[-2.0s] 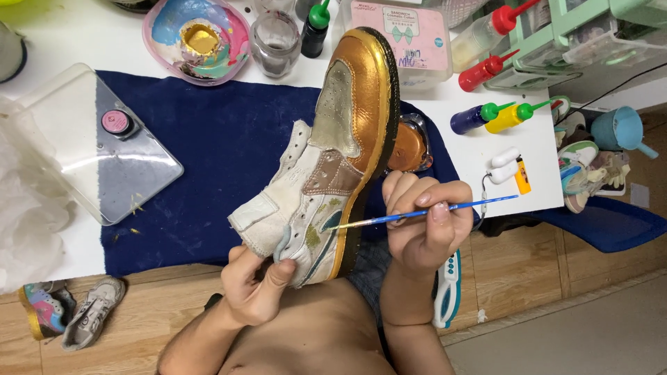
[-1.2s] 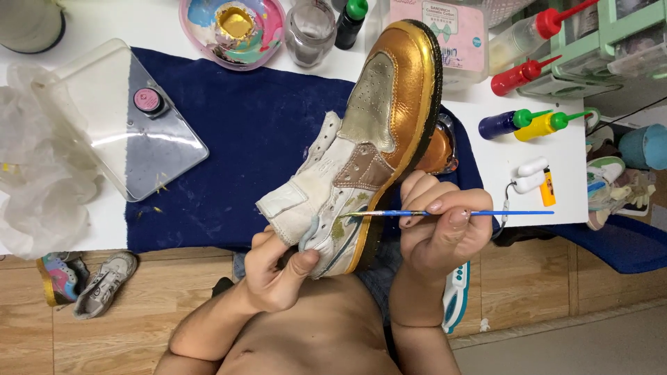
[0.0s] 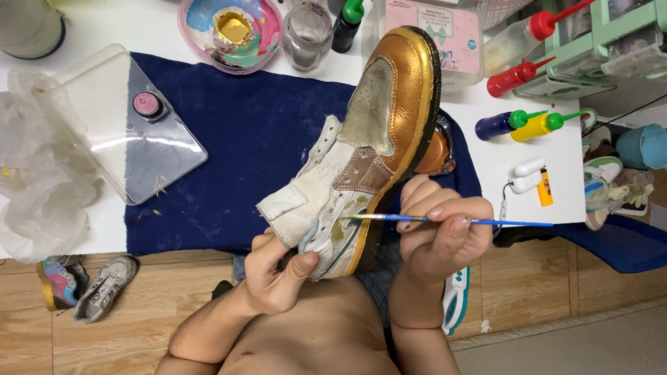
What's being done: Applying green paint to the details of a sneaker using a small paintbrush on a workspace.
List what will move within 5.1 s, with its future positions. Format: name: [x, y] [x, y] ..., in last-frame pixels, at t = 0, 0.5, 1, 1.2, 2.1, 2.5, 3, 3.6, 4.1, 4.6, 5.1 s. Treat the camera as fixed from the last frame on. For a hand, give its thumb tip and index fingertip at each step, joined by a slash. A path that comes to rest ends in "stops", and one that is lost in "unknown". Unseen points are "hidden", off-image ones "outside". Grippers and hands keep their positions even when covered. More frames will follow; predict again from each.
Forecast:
gold and white sneaker: [357, 165] [355, 165] [332, 160] [306, 157] [289, 154] [289, 153] [282, 159] [276, 158] [284, 149] [288, 150] [294, 149]
small blue paintbrush: [450, 220] [454, 222] [482, 199] [476, 194] [423, 181] [410, 175] [404, 179] stops
left hand: [311, 255]/[317, 236] [307, 255]/[304, 254] [288, 258]/[283, 251] [268, 267]/[251, 227] [263, 262]/[245, 224] [261, 261]/[242, 224] [257, 264]/[234, 226] [254, 261]/[232, 223] [257, 256]/[234, 217] [259, 256]/[239, 217] [265, 256]/[246, 218]
right hand: [459, 216]/[437, 218] [471, 216]/[446, 221] [508, 198]/[480, 203] [497, 190]/[471, 193] [413, 170]/[402, 173] [401, 163]/[389, 169] [394, 166]/[382, 168] [389, 169]/[380, 173] stops

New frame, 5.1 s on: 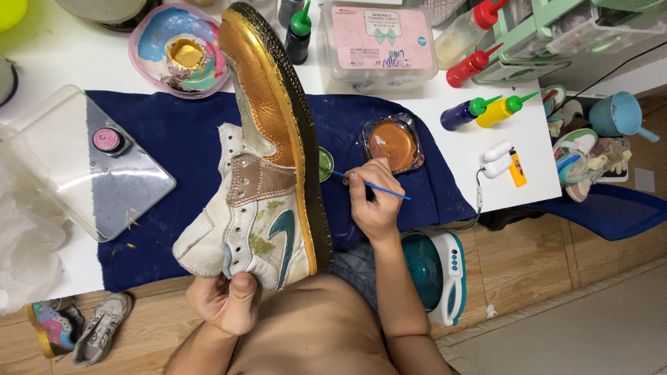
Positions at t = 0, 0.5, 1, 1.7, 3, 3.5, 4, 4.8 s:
gold and white sneaker: [263, 167] [265, 167] [263, 168] [260, 165] [283, 168] [304, 169] stops
small blue paintbrush: [367, 184] [366, 184] [367, 185] [367, 183] [435, 207] [379, 288] [372, 296] [374, 302]
left hand: [245, 276]/[224, 241] [246, 276]/[224, 241] [246, 276]/[225, 241] [243, 275]/[223, 238] [265, 269]/[262, 265] [280, 269]/[285, 252] [283, 269]/[286, 258] [284, 267]/[286, 250]
right hand: [352, 172]/[345, 179] [349, 172]/[343, 181] [351, 172]/[345, 180] [352, 171]/[346, 178] [453, 207]/[426, 200] [388, 303]/[377, 283] [375, 308]/[366, 285] [371, 309]/[362, 284]

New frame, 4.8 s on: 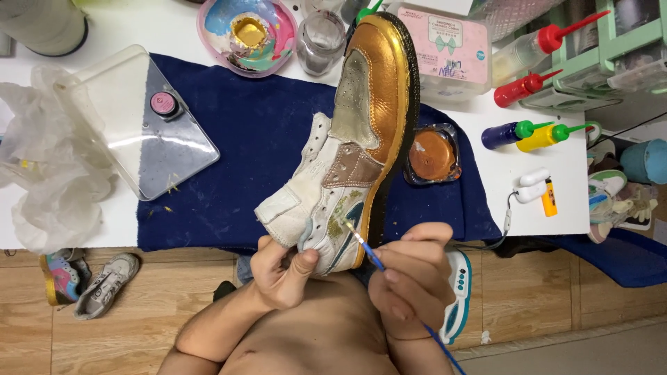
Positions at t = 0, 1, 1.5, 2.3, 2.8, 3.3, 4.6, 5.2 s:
small blue paintbrush: [406, 300] [413, 302] [414, 299] [422, 299] [409, 300] [412, 295] [413, 303] [422, 301]
right hand: [404, 306]/[395, 281] [413, 309]/[398, 281] [409, 302]/[401, 277] [420, 308]/[403, 280] [408, 312]/[394, 280] [409, 303]/[399, 278] [407, 311]/[397, 283] [424, 311]/[403, 283]

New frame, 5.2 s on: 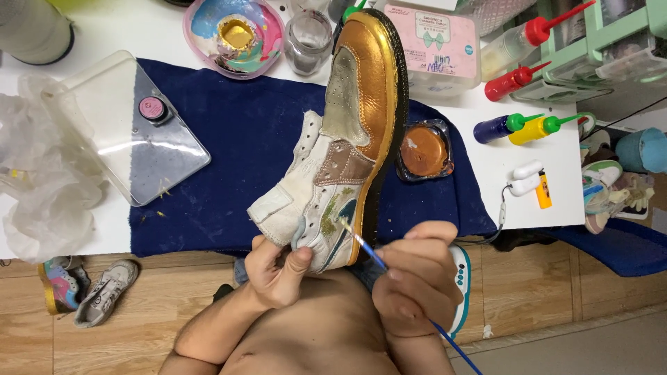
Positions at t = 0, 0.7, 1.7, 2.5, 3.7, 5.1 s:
small blue paintbrush: [411, 298] [401, 302] [417, 292] [416, 293] [420, 289] [424, 293]
right hand: [411, 307]/[393, 280] [399, 308]/[385, 281] [410, 272]/[387, 271] [412, 293]/[390, 267] [419, 292]/[393, 271] [427, 302]/[398, 276]

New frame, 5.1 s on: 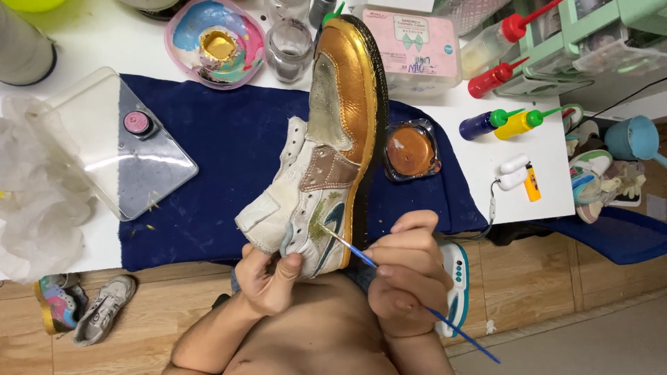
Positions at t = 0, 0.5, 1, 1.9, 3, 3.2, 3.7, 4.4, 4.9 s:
gold and white sneaker: [326, 164] [325, 163] [324, 163] [324, 163] [330, 162] [332, 163] [329, 163] [314, 165] [191, 194]
small blue paintbrush: [409, 293] [411, 296] [412, 296] [419, 298] [399, 297] [398, 301] [397, 303] [430, 295] [439, 244]
left hand: [295, 257]/[294, 248] [295, 257]/[295, 240] [294, 257]/[293, 238] [294, 257]/[291, 229] [296, 257]/[297, 233] [296, 257]/[298, 238] [296, 258]/[298, 237] [281, 263]/[277, 244] [192, 261]/[174, 290]
right hand: [410, 302]/[384, 277] [414, 303]/[386, 278] [420, 308]/[390, 281] [427, 307]/[400, 282] [403, 304]/[382, 282] [401, 309]/[381, 285] [403, 311]/[381, 287] [442, 303]/[414, 285] [447, 239]/[434, 232]

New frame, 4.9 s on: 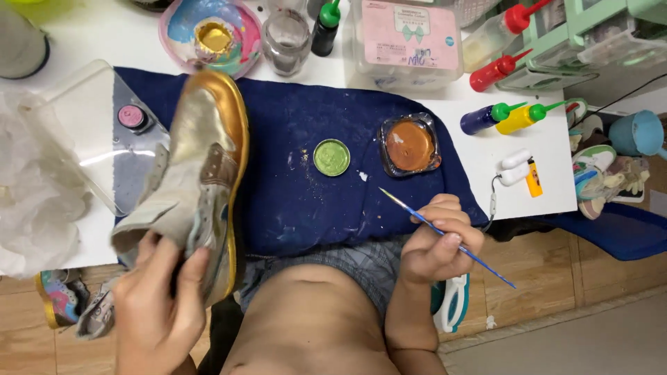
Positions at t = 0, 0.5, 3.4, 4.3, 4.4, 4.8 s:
gold and white sneaker: [194, 187] [234, 167] [242, 180] stops
small blue paintbrush: [446, 237] [434, 236] [483, 179] [476, 196] [473, 191] [479, 196]
left hand: [196, 255]/[178, 284] [258, 235]/[260, 251] unknown
right hand: [454, 232]/[440, 226] [437, 232]/[426, 224] [473, 179]/[461, 169] [465, 188]/[455, 182] [462, 187]/[451, 182] [462, 191]/[457, 187]

